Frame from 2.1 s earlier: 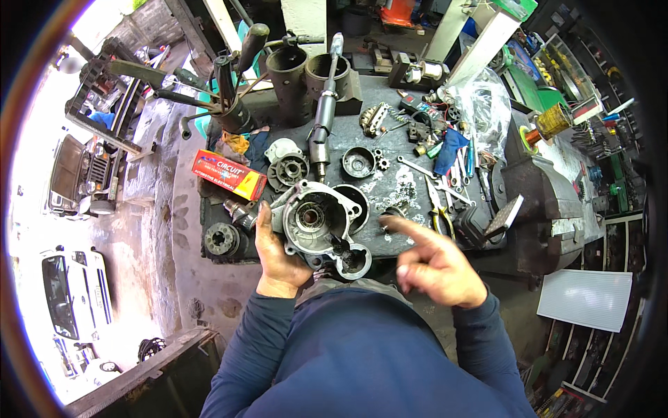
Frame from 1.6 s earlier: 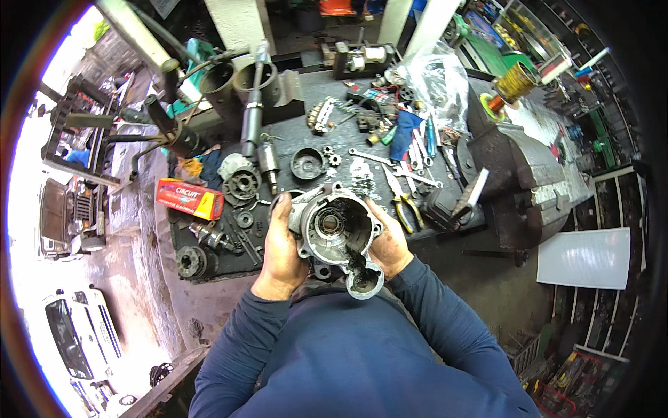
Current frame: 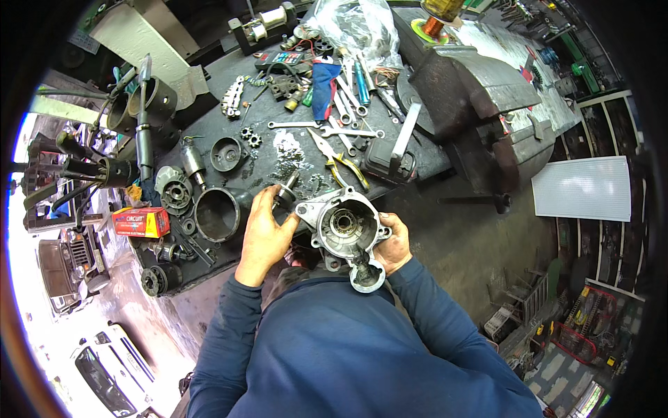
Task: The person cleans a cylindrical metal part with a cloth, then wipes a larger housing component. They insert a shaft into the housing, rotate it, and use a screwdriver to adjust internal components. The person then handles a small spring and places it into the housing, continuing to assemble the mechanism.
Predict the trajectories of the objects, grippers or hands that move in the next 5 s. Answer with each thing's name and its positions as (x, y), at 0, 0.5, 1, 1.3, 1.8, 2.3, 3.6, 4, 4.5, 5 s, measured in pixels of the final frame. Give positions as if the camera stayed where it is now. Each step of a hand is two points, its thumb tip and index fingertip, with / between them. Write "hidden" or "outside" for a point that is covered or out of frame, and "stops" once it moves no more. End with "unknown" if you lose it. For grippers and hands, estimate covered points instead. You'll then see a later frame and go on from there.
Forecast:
silver aluminum starter motor housing: (348, 229) (353, 225) (350, 215) (350, 212) (349, 210) (335, 208) (224, 274) (229, 267) (216, 238) (223, 225)
blue and red cloth: (324, 89) (324, 89) (324, 89) (324, 89) (324, 89) (324, 89) (229, 205) (258, 288) (210, 263) (210, 242)
left hand: (293, 217)/(275, 187) (299, 215)/(284, 194) (290, 211)/(266, 184) (290, 208)/(266, 183) (290, 215)/(268, 182) (299, 215)/(301, 203) (221, 293)/(201, 260) (239, 297)/(221, 253) (180, 257)/(198, 237) (182, 231)/(202, 222)
right hand: (389, 214)/(354, 207) (394, 210)/(363, 205) (385, 199)/(358, 198) (384, 196)/(356, 195) (382, 195)/(352, 194) (373, 195)/(339, 193) (276, 205)/(263, 201) (268, 289)/(272, 276) (317, 224)/(319, 207) (334, 102)/(343, 95)

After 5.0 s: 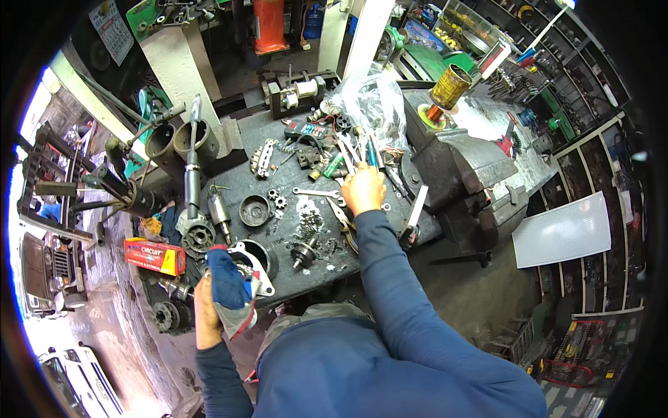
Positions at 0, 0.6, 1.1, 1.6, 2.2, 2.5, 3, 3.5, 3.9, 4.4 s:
silver aluminum starter motor housing: (246, 274) (238, 270) (235, 266) (231, 266) (237, 265) (240, 265) (242, 266) (243, 264) (235, 265) (239, 261)
blue and red cloth: (232, 288) (232, 282) (240, 265) (242, 278) (232, 275) (234, 275) (231, 274) (230, 274) (232, 274) (229, 264)
blue-handled screwdriver: (371, 152) (374, 156) (294, 271) (250, 267) (245, 265) (247, 268) (243, 263) (237, 269) (244, 262) (249, 258)
left hand: (207, 274)/(224, 268) (227, 300)/(214, 276) (252, 302)/(250, 273) (256, 310)/(224, 270) (266, 309)/(241, 278) (269, 309)/(244, 278) (268, 309)/(245, 278) (268, 307)/(246, 276) (230, 299)/(214, 256) (218, 279)/(210, 245)
right hand: (351, 176)/(358, 170) (378, 162)/(377, 169) (318, 289)/(308, 266) (281, 281)/(275, 268) (276, 280)/(268, 269) (279, 283)/(276, 273) (272, 278)/(259, 268) (270, 288)/(264, 274) (283, 279)/(271, 264) (282, 276)/(275, 264)

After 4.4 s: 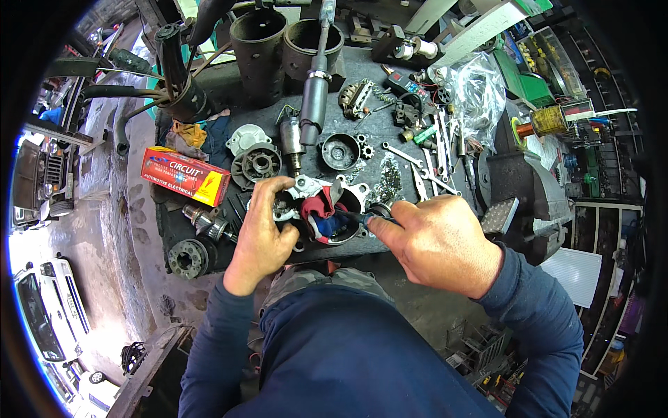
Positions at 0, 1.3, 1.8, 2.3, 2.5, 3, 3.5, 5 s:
silver aluminum starter motor housing: (327, 211) (334, 224) stops
blue and red cloth: (325, 215) (330, 218) (340, 216) (343, 218) (344, 218) (344, 215) (216, 240) (440, 148)
blue-handled screwdriver: (366, 218) (366, 239) (369, 246) (401, 243) (414, 242) (447, 238) (441, 177) (442, 179)
left hand: (284, 225)/(289, 181) (343, 191)/(353, 158) (342, 193)/(354, 158) (341, 190)/(354, 158) (339, 190)/(354, 158) (326, 222)/(327, 188) (185, 225)/(175, 193) (336, 254)/(305, 196)
right hand: (400, 248)/(395, 233) (385, 261)/(379, 246) (386, 270)/(370, 246) (391, 271)/(381, 249) (391, 271)/(388, 256) (472, 257)/(464, 230) (440, 195)/(444, 183) (409, 309)/(421, 290)

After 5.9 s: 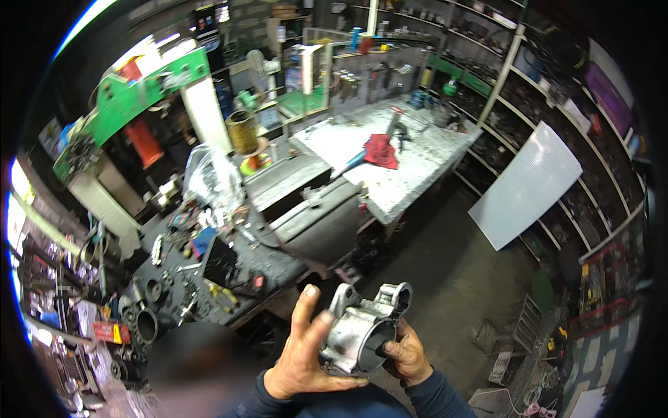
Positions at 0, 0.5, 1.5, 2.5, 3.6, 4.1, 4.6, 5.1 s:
silver aluminum starter motor housing: (360, 332) (418, 255) (404, 163) (419, 151) (414, 222) (408, 226) (404, 243) (401, 257)
left hand: (357, 375)/(333, 307) (386, 245)/(408, 250) (389, 172)/(384, 167) (411, 165)/(402, 159) (415, 256)/(398, 239) (413, 263)/(394, 248) (402, 277)/(383, 264) (394, 291)/(378, 273)
right hand: (384, 347)/(374, 303) (445, 281)/(444, 263) (434, 96)/(423, 95) (429, 93)/(417, 91) (442, 227)/(407, 230) (436, 226)/(406, 238) (423, 231)/(399, 240) (416, 249)/(402, 260)

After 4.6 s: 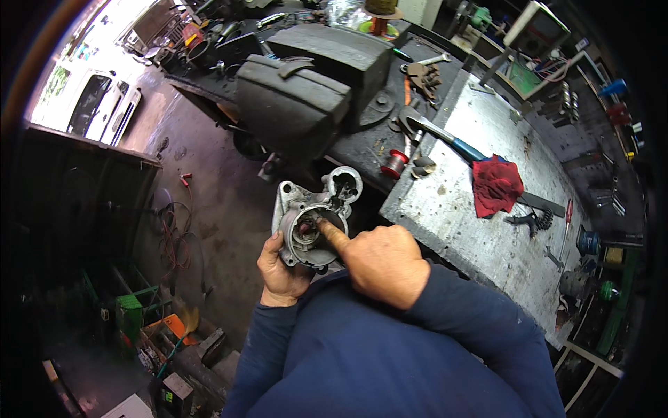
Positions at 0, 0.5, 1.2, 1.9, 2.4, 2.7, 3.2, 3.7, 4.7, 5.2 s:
silver aluminum starter motor housing: (314, 224) (294, 221) (298, 223) (299, 225) (292, 222) (294, 222) (284, 219) (297, 222) (277, 218) (270, 218)
left hand: (274, 232)/(298, 208) (253, 223)/(282, 203) (257, 226)/(289, 205) (261, 230)/(287, 210) (255, 237)/(281, 215) (262, 238)/(284, 218) (243, 225)/(272, 205) (258, 230)/(286, 211) (249, 237)/(272, 213) (253, 256)/(279, 223)
right hand: (354, 259)/(327, 219) (314, 247)/(290, 225) (321, 256)/(320, 243) (328, 275)/(307, 226) (297, 261)/(287, 240) (295, 269)/(295, 250) (325, 267)/(288, 225) (323, 263)/(286, 223) (290, 246)/(270, 229) (283, 238)/(268, 237)

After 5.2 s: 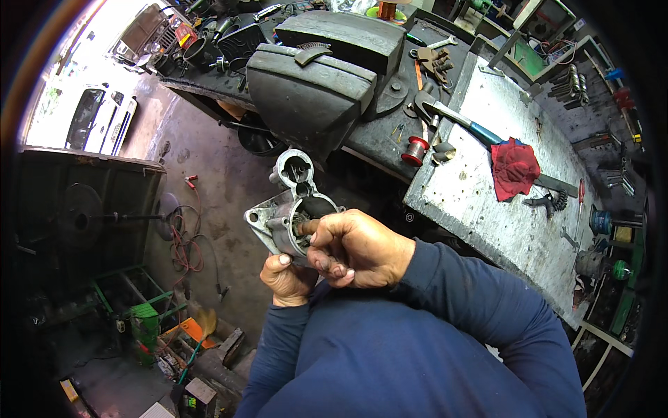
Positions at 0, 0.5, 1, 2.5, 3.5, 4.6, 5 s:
left hand: (278, 257)/(302, 220) (282, 261)/(297, 238) (286, 266)/(298, 229) (280, 259)/(290, 221) (270, 255)/(285, 218) (279, 258)/(293, 219) (279, 256)/(293, 215)
right hand: (314, 237)/(295, 236) (313, 239)/(307, 244) (316, 272)/(306, 253) (347, 262)/(314, 226) (334, 256)/(293, 227) (343, 268)/(311, 227) (347, 254)/(316, 213)

